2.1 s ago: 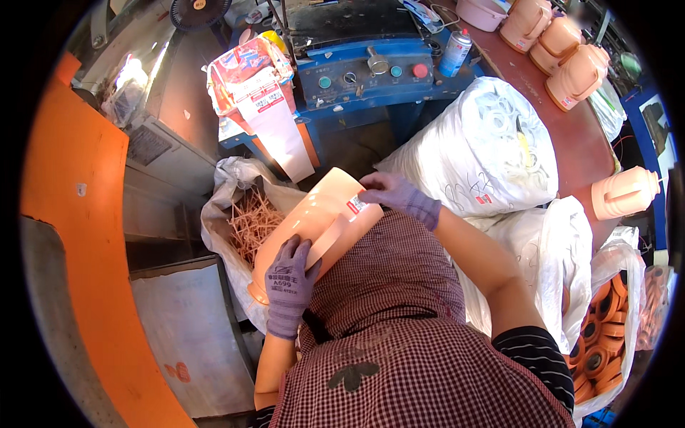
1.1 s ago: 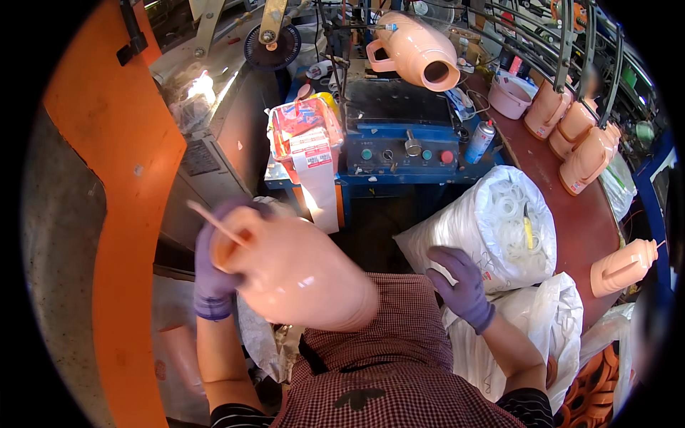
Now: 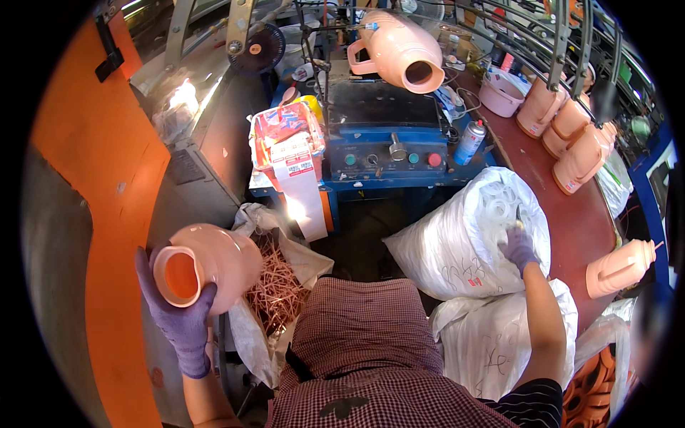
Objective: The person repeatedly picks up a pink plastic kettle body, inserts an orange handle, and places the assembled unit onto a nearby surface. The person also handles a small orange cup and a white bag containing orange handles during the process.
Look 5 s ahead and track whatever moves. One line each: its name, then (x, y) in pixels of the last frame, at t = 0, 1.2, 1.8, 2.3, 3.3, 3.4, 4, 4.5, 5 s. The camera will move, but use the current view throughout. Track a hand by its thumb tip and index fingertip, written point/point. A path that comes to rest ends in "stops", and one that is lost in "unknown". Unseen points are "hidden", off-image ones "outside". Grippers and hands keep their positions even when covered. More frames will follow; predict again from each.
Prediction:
pink plastic kettle body: (211, 267) (324, 278) (342, 281) (343, 281) (315, 268) (322, 268) (295, 261) (330, 202) (306, 220)
pink plastic kettle body: (400, 50) (400, 50) (400, 50) (400, 50) (391, 40) (403, 42) (444, 97) (450, 189) (439, 200)
translucent white plastic ring: hidden (518, 229) (363, 283) (376, 286) hidden hidden hidden hidden hidden
left hand: (208, 286)/(143, 246) (358, 295)/(327, 240) (381, 304)/(349, 241) (392, 305)/(374, 260) (317, 274)/(282, 229) (322, 279)/(289, 234) (284, 273)/(219, 209) (289, 229)/(217, 170) (276, 256)/(202, 195)
right hand: (499, 241)/(504, 228) (510, 240)/(514, 243) (373, 305)/(359, 294) (382, 299)/(372, 293) (392, 110)/(387, 70) (400, 88)/(394, 60) (463, 203)/(456, 176) (440, 214)/(450, 172) (442, 196)/(435, 188)

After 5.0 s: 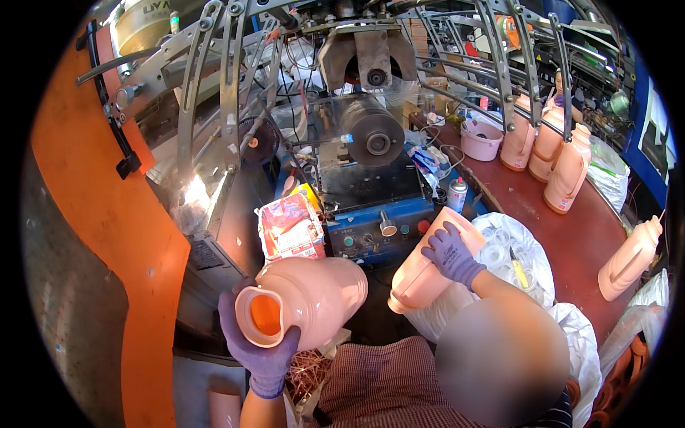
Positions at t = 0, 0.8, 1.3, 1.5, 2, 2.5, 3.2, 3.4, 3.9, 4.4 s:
pink plastic kettle body: (305, 302) (349, 321) (329, 361) (331, 357) (312, 354) (309, 347) (378, 148) (373, 139) (373, 133) (370, 132)
pink plastic kettle body: (433, 262) (515, 266) (516, 257) stops
left hand: (286, 330)/(225, 287) (335, 352)/(289, 303) (336, 371)/(309, 334) (339, 367)/(313, 328) (309, 360)/(282, 323) (311, 355)/(276, 313) (399, 196)/(397, 165) (385, 182)/(388, 156) (385, 172)/(387, 149) (376, 171)/(379, 147)
right hand: (435, 258)/(427, 252) (546, 229)/(547, 220) (380, 206)/(369, 182) (313, 177)/(308, 150) (307, 156)/(306, 131) (326, 224)/(323, 200) (431, 370)/(427, 362) (426, 372)/(422, 364) (422, 374)/(418, 368) (418, 373)/(415, 368)

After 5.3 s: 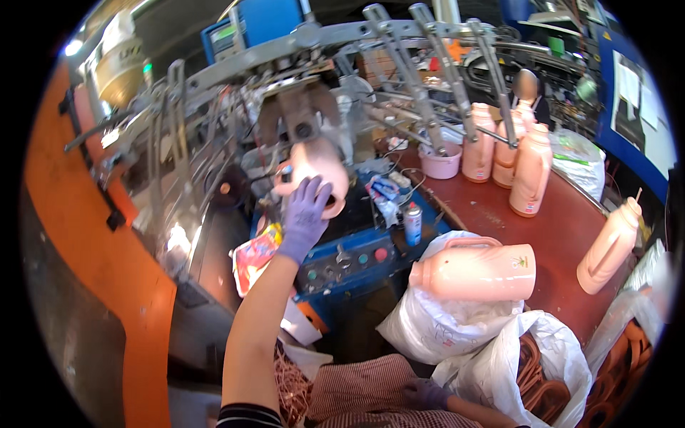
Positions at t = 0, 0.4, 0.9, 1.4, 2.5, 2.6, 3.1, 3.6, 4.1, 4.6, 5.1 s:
pink plastic kettle body: (474, 272) (474, 272) (474, 272) (474, 272) (474, 272) (474, 272) (448, 297) (334, 359) (346, 376) (326, 376) (338, 352)
left hand: (323, 211)/(328, 186) (323, 210)/(331, 184) (325, 211)/(332, 187) (320, 214)/(326, 190) (392, 363)/(390, 346) (394, 378)/(395, 366) (334, 344)/(350, 320) (305, 325)/(290, 300) (323, 358)/(315, 332) (262, 363)/(260, 355) (259, 368)/(277, 362)
right hand: (403, 394)/(401, 391) (401, 398)/(402, 393) (396, 397)/(397, 390) (397, 390)/(397, 389) (525, 283)/(534, 267) (547, 252)/(554, 249) (532, 294)/(525, 295) (610, 366)/(614, 360) (591, 398)/(601, 390) (605, 366)/(617, 357) (605, 360)/(619, 348)

